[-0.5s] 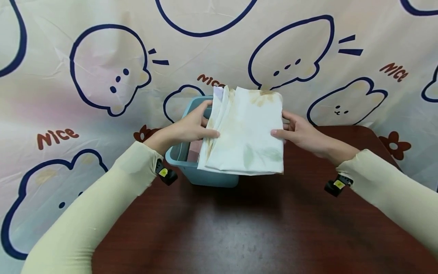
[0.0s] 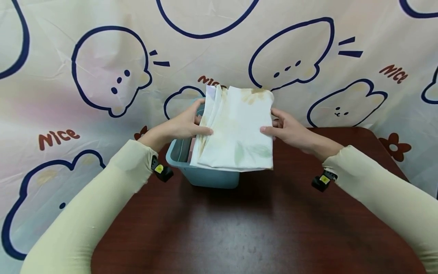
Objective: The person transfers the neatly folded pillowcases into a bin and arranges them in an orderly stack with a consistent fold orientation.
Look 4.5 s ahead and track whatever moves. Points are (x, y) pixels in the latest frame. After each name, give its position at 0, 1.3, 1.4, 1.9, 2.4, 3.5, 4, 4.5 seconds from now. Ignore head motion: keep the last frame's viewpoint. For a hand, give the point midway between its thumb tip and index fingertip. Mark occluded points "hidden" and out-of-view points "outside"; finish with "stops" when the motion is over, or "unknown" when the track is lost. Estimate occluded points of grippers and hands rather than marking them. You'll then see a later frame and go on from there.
folded white floral pillowcases: (235, 128) (217, 123) (216, 123) (211, 125) (209, 128) (211, 132) (211, 133) hidden
left hand: (208, 115) (193, 109) (191, 109) (189, 111) (189, 113) (194, 118) (195, 120) unknown
right hand: (255, 118) (235, 112) (233, 112) (228, 114) (225, 116) (223, 120) (221, 121) unknown

